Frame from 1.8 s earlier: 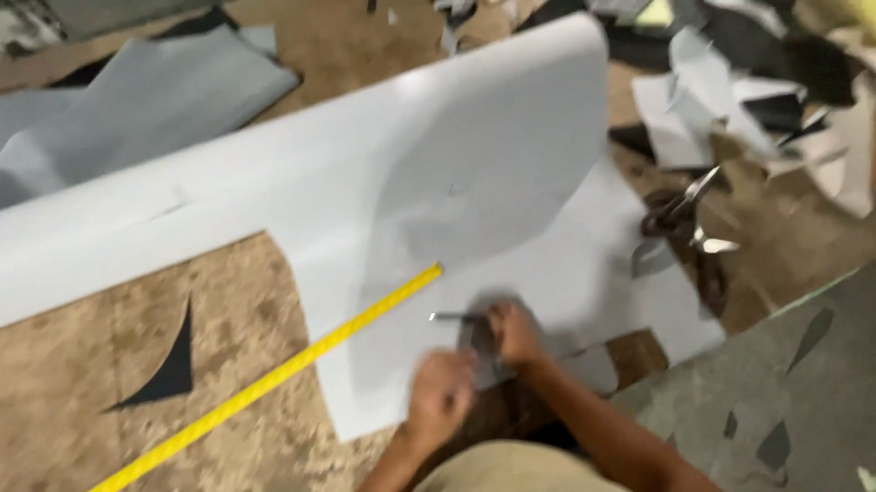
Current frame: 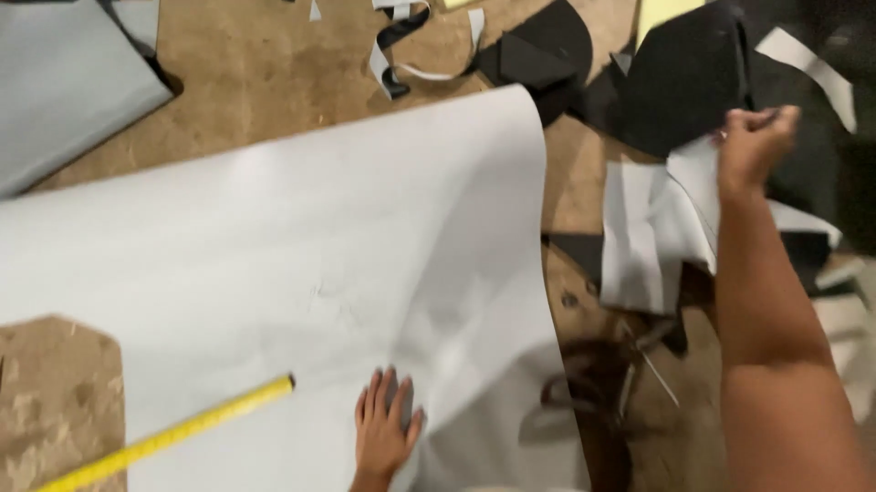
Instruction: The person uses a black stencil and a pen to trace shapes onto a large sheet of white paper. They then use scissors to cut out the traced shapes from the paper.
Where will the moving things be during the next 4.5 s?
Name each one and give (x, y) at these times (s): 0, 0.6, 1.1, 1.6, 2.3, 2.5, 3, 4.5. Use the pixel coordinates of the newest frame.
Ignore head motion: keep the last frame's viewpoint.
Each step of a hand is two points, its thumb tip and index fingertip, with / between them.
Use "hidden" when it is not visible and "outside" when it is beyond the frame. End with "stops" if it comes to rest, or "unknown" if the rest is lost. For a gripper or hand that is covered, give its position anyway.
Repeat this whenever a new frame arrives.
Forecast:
black stencil: (684, 79) (570, 450) outside outside outside outside outside outside
black pen: (760, 122) (583, 286) (426, 433) (397, 432) (205, 440) (189, 455) (182, 482) (184, 473)
long yellow ruler: (164, 437) (58, 479) outside outside stops
left hand: (419, 408)/(408, 378) (311, 409)/(304, 382) (92, 437)/(90, 425) (152, 480)/(137, 460) (159, 481)/(142, 464) (151, 489)/(138, 471) outside/(134, 484) outside/(118, 475)
right hand: (734, 125)/(752, 127) (640, 328)/(653, 323) (423, 448)/(425, 446) (368, 461)/(398, 458) outside/(223, 467) outside/(205, 481) outside outside

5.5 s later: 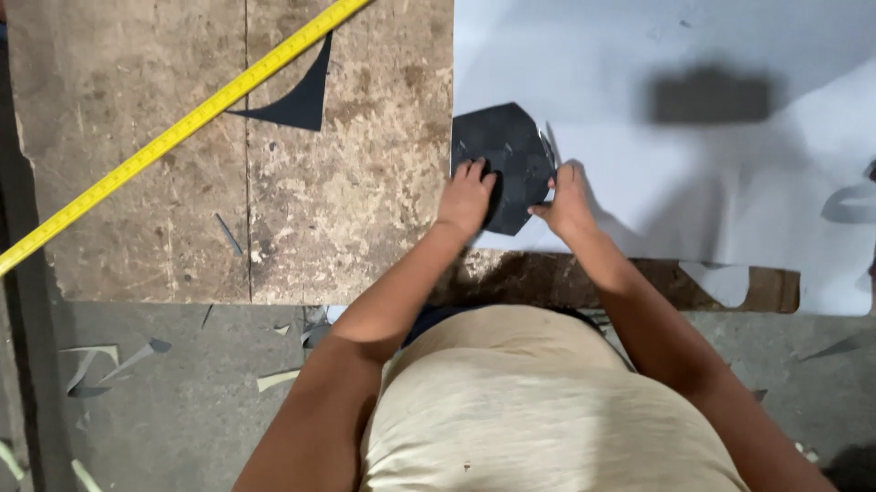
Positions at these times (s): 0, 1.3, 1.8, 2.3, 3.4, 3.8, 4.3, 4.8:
black stencil: (501, 164) (495, 166) (497, 163) (499, 162) (505, 170) (522, 170) (615, 198) (613, 181)
black pen: (549, 156) (481, 88) (552, 88) (566, 203) (598, 241) (588, 178) (706, 196) (698, 164)
left hand: (487, 188)/(499, 173) (519, 222)/(515, 169) (518, 227)/(516, 173) (518, 224)/(517, 171) (485, 202)/(510, 159) (496, 200)/(501, 173) (538, 213)/(556, 195) (571, 248)/(582, 228)
right hand: (530, 210)/(554, 185) (474, 80)/(467, 91) (539, 82)/(534, 93) (555, 193)/(552, 208) (575, 236)/(571, 231) (560, 180)/(566, 183) (648, 220)/(671, 204) (647, 199)/(671, 183)

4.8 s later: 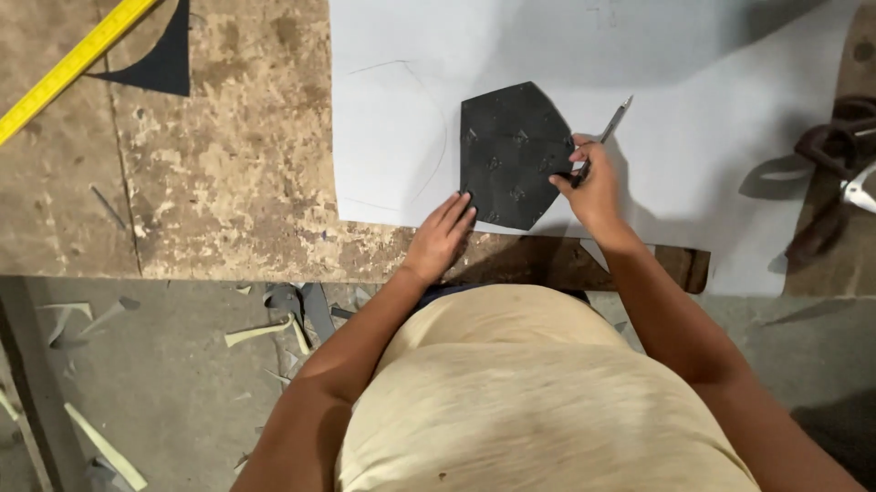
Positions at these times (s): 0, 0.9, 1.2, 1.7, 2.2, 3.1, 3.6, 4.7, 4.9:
black pen: (604, 137) (597, 130) (596, 128) (592, 127) (546, 124) (461, 73) (451, 92) (547, 60) (554, 63)
left hand: (470, 228)/(477, 207) (462, 215)/(467, 201) (462, 217)/(468, 204) (490, 216)/(494, 202) (515, 219)/(522, 201) (507, 222)/(518, 205) (490, 183)/(512, 159) (508, 170)/(534, 137) (511, 162)/(534, 137)
right hand: (551, 175)/(575, 158) (545, 174)/(568, 155) (547, 172)/(569, 148) (547, 175)/(565, 150) (552, 119)/(550, 105) (442, 99)/(450, 102) (434, 91)/(442, 101) (525, 60)/(531, 66) (537, 58)/(546, 59)

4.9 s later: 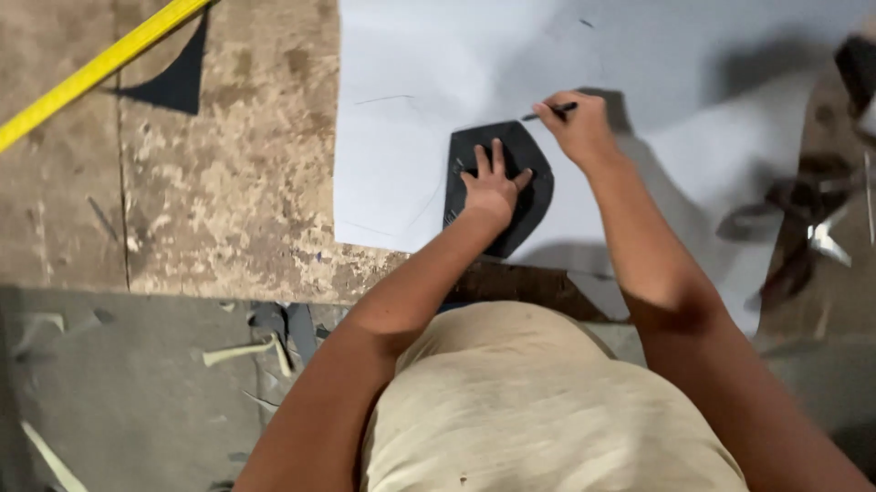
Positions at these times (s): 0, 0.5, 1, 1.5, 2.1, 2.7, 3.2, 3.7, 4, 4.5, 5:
black stencil: (500, 183) (504, 186) (504, 187) (502, 189) (539, 186) (611, 200) (608, 199) (612, 205) (614, 205) (606, 201) (611, 189)
black pen: (552, 111) (547, 267) (478, 269) (505, 284) (618, 196) (711, 193) (701, 191) (705, 200) (706, 199) (720, 171) (573, 221)
left hand: (509, 199)/(531, 176) (494, 232)/(530, 175) (497, 233)/(535, 171) (492, 234)/(529, 174) (511, 216)/(523, 184) (547, 262)/(565, 251) (550, 265)/(563, 257) (552, 269)/(564, 262) (576, 253)/(586, 244) (607, 255)/(620, 234) (604, 259)/(627, 230)
right hand: (536, 106)/(544, 107) (540, 250)/(545, 251) (466, 261)/(470, 259) (492, 274)/(494, 278) (579, 205)/(593, 202) (653, 219)/(677, 206) (652, 216)/(671, 196) (655, 226)/(673, 210) (655, 225)/(674, 211) (703, 164)/(696, 149) (559, 228)/(568, 238)

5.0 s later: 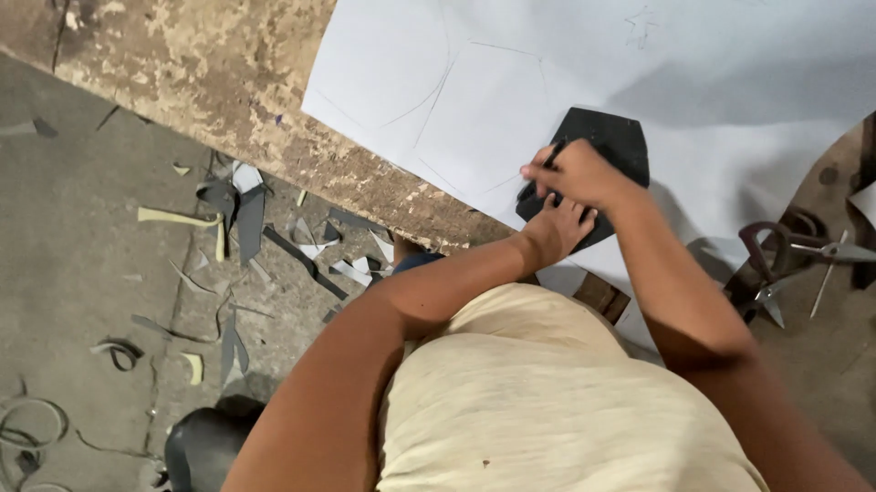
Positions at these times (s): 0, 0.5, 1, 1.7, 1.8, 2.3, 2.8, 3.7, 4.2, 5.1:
black stencil: (597, 167) (587, 171) (588, 173) (591, 172) (594, 170) (588, 175) (597, 170) (705, 222) stops
black pen: (545, 167) (619, 59) (670, 103) (660, 224) (613, 260) (547, 245) (698, 312) (818, 329) (799, 309) (761, 268)
brown-handled scissors: (805, 246) (805, 246) (805, 246) (805, 246) (805, 246) (805, 246) (805, 246) (805, 246) (840, 263) (857, 289)
brown-handled scissors: (756, 298) (756, 298) (756, 298) (756, 298) (756, 298) (756, 298) (756, 298) (835, 331) outside outside
left hand: (561, 234)/(594, 214) (562, 220)/(601, 200) (566, 226)/(598, 186) (572, 223)/(606, 189) (574, 225)/(608, 189) (567, 213)/(607, 186) (544, 199)/(567, 165) (606, 254)/(634, 250) (601, 273)/(620, 275) (609, 251)/(628, 236)
right hand: (529, 169)/(533, 184) (599, 59)/(603, 86) (653, 98)/(650, 118) (648, 206)/(642, 216) (610, 248)/(611, 253) (541, 231)/(539, 233) (693, 284)/(688, 289) (812, 316)/(839, 329) (781, 284)/(782, 263) (709, 266)/(740, 266)

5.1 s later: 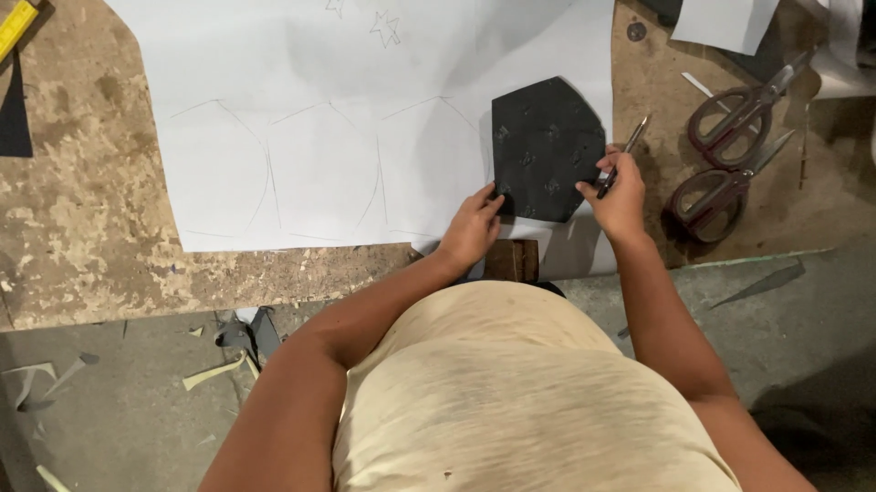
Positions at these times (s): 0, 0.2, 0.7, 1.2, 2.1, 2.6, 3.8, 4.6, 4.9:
black pen: (623, 154) (626, 153) (621, 150) (621, 146) (613, 147) (616, 138) (515, 63) (535, 73) (596, 60)
left hand: (495, 217)/(504, 195) (494, 214)/(497, 191) (496, 215)/(501, 201) (495, 215)/(499, 203) (518, 222)/(525, 208) (540, 251)/(554, 226) (527, 214)/(559, 152) (520, 214)/(556, 148) (519, 215)/(573, 144)
right hand: (582, 180)/(604, 164) (582, 179)/(608, 160) (579, 185)/(602, 161) (578, 184)/(601, 159) (580, 186)/(594, 160) (594, 142)/(597, 123) (501, 70)/(510, 94) (525, 82)/(522, 79) (577, 67)/(576, 64)

